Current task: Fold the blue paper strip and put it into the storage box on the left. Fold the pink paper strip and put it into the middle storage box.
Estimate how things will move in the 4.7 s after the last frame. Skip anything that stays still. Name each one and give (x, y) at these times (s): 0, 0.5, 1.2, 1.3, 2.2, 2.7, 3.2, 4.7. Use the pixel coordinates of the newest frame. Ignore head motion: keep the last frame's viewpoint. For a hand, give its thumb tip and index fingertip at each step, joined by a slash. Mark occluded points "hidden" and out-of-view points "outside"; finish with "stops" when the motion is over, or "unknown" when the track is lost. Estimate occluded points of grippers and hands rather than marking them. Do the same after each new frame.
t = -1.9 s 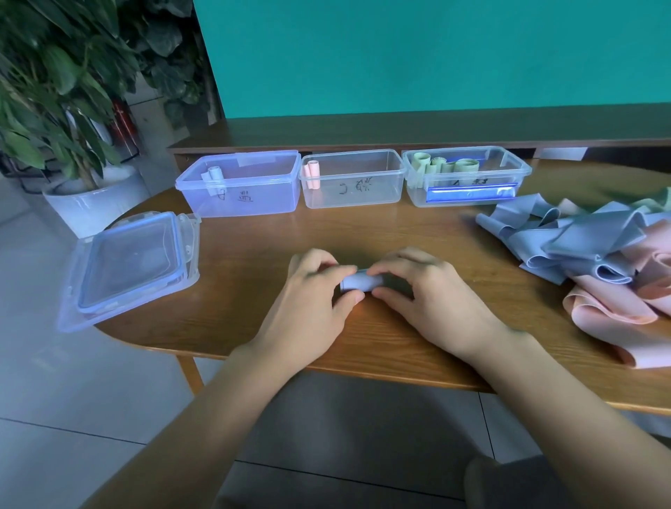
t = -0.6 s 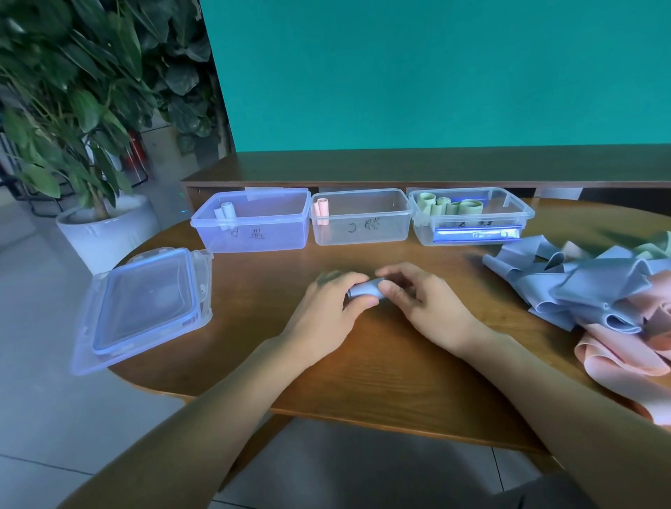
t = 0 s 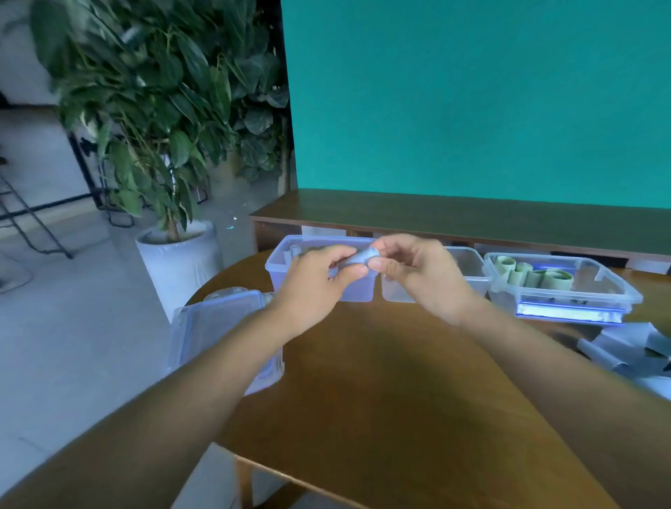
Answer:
rolled blue paper strip: (358, 259) (318, 250) (305, 259) stops
left hand: (362, 264)/(363, 257) (280, 247)/(287, 250) (276, 247)/(283, 249) (277, 247)/(282, 248) (281, 248)/(281, 246) (281, 237)/(283, 236) (343, 251)/(344, 247) outside
right hand: (373, 261)/(371, 255) (323, 242)/(323, 240) (304, 251)/(311, 247) (303, 251)/(310, 247) (312, 250)/(312, 246) (317, 242)/(316, 240) (383, 257)/(386, 256) outside

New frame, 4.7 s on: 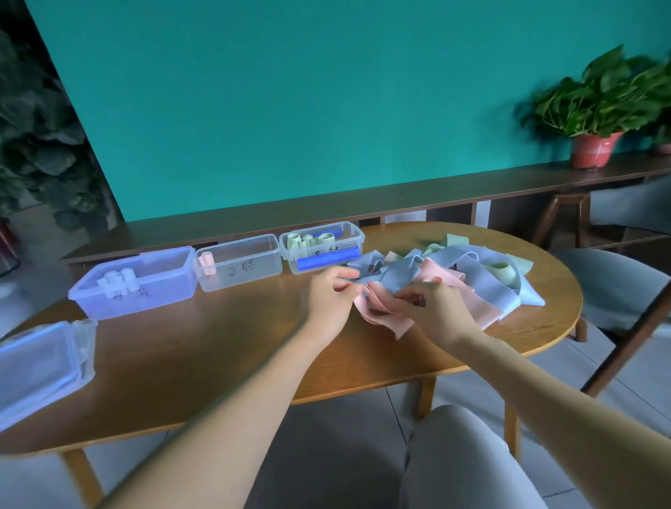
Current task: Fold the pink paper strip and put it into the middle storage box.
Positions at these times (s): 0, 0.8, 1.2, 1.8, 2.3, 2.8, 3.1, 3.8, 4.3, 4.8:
pink paper strip: (382, 310) (241, 317) (246, 332) (237, 325) (229, 327) (249, 307) (267, 306) (268, 326) (274, 324) (253, 327)
left hand: (359, 287)/(360, 275) (213, 313)/(217, 303) (221, 316)/(223, 310) (220, 317)/(224, 316) (216, 327)/(216, 315) (234, 332)/(240, 329) (251, 333)/(258, 326) (209, 366)/(214, 358) (216, 347)/(219, 334) (192, 356)/(196, 347)
right hand: (385, 292)/(394, 308) (277, 302)/(276, 288) (268, 308)/(276, 298) (273, 278)/(277, 291) (253, 280)/(258, 265) (276, 258)/(276, 261) (297, 254)/(292, 267) (310, 272)/(316, 270) (312, 261)/(315, 268) (265, 260)/(266, 267)

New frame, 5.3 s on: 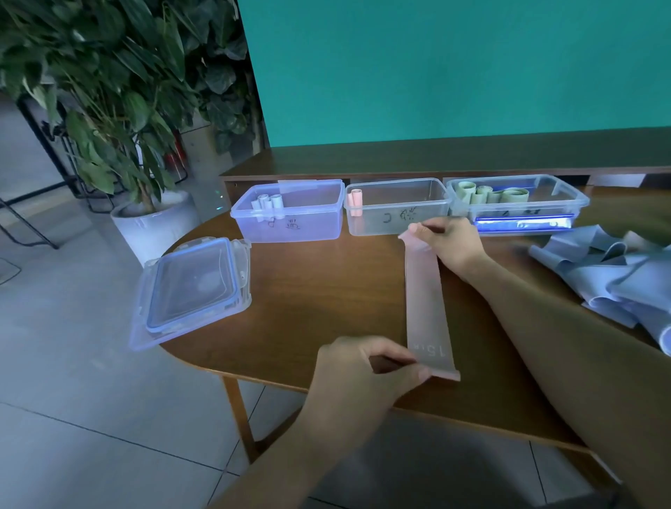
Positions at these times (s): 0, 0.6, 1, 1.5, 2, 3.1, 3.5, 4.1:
pink paper strip: (426, 302) (435, 309) (438, 311) (442, 313) (440, 313) (438, 312) stops
left hand: (431, 367)/(424, 357) (460, 389)/(448, 367) (453, 386)/(446, 375) (451, 393)/(441, 383) (455, 393)/(444, 388) (455, 386)/(452, 382) (449, 368)/(438, 374) (442, 358)/(448, 367)
right hand: (414, 224)/(416, 224) (442, 266)/(439, 258) (466, 383)/(461, 371) (470, 396)/(464, 379) (470, 397)/(467, 387) (469, 396)/(458, 387) (463, 376)/(467, 375) (459, 361)/(469, 357)

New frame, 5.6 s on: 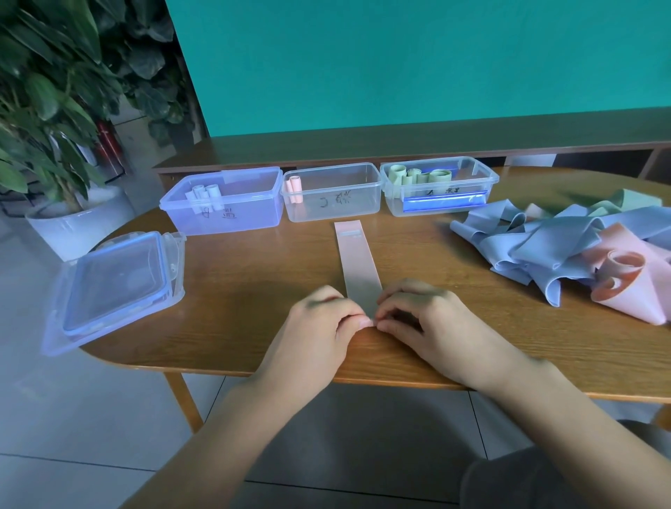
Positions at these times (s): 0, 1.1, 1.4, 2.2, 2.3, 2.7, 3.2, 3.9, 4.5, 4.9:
pink paper strip: (360, 273) (357, 267) (358, 267) (358, 263) (357, 263) (356, 262) (356, 259) (354, 252) (355, 248) (353, 246)
left hand: (367, 314)/(366, 314) (366, 304)/(366, 292) (367, 299)/(368, 296) (354, 291)/(362, 286) (353, 292)/(362, 284) (354, 291)/(364, 279) (354, 284)/(357, 278) (352, 274)/(355, 270) (350, 269)/(354, 264) (348, 259)/(356, 256)
right hand: (379, 322)/(380, 323) (377, 305)/(364, 304) (378, 303)/(367, 299) (381, 300)/(363, 294) (381, 301)/(363, 292) (384, 300)/(360, 284) (377, 298)/(363, 280) (377, 276)/(355, 270) (376, 269)/(349, 262) (372, 265)/(356, 257)

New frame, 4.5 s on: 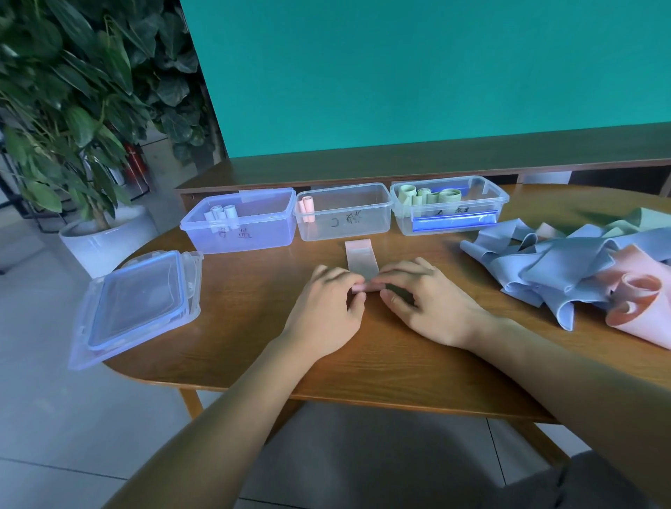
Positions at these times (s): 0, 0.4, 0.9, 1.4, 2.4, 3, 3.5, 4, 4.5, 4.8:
pink paper strip: (364, 269) (362, 266) (362, 261) (360, 258) (359, 252) (360, 248) (359, 242) (356, 239) stops
left hand: (360, 289)/(363, 284) (357, 279)/(365, 276) (355, 272)/(367, 267) (349, 271)/(362, 261) (344, 260)/(352, 243) (347, 252)/(356, 238) (348, 246)/(353, 232) (349, 246)/(353, 231) (354, 241)/(354, 228) (358, 242)/(354, 235)
right hand: (384, 290)/(358, 283) (381, 286)/(365, 276) (377, 281)/(365, 265) (375, 275)/(362, 259) (369, 267)/(358, 253) (371, 258)/(358, 242) (370, 252)/(354, 240) (369, 248)/(359, 234) (371, 238)/(362, 232) (368, 239)/(358, 238)

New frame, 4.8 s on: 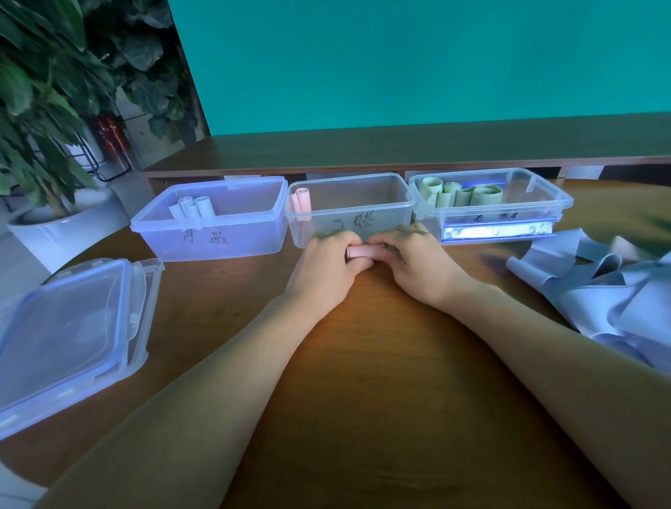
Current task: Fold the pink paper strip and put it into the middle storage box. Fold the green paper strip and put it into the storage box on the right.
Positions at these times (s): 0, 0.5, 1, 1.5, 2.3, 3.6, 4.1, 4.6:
pink paper strip: (366, 252) (360, 237) (328, 184) (325, 199) (313, 205) stops
left hand: (369, 254)/(363, 244) (363, 243)/(359, 240) (323, 214)/(302, 185) (314, 213)/(304, 199) (309, 212)/(309, 211) (312, 209)/(303, 192) (451, 276)/(440, 255) outside
right hand: (381, 250)/(368, 247) (376, 242)/(370, 227) (338, 173)/(326, 181) (326, 186)/(331, 183) (315, 192)/(314, 188) (347, 179)/(349, 167) (541, 300)/(536, 290) outside

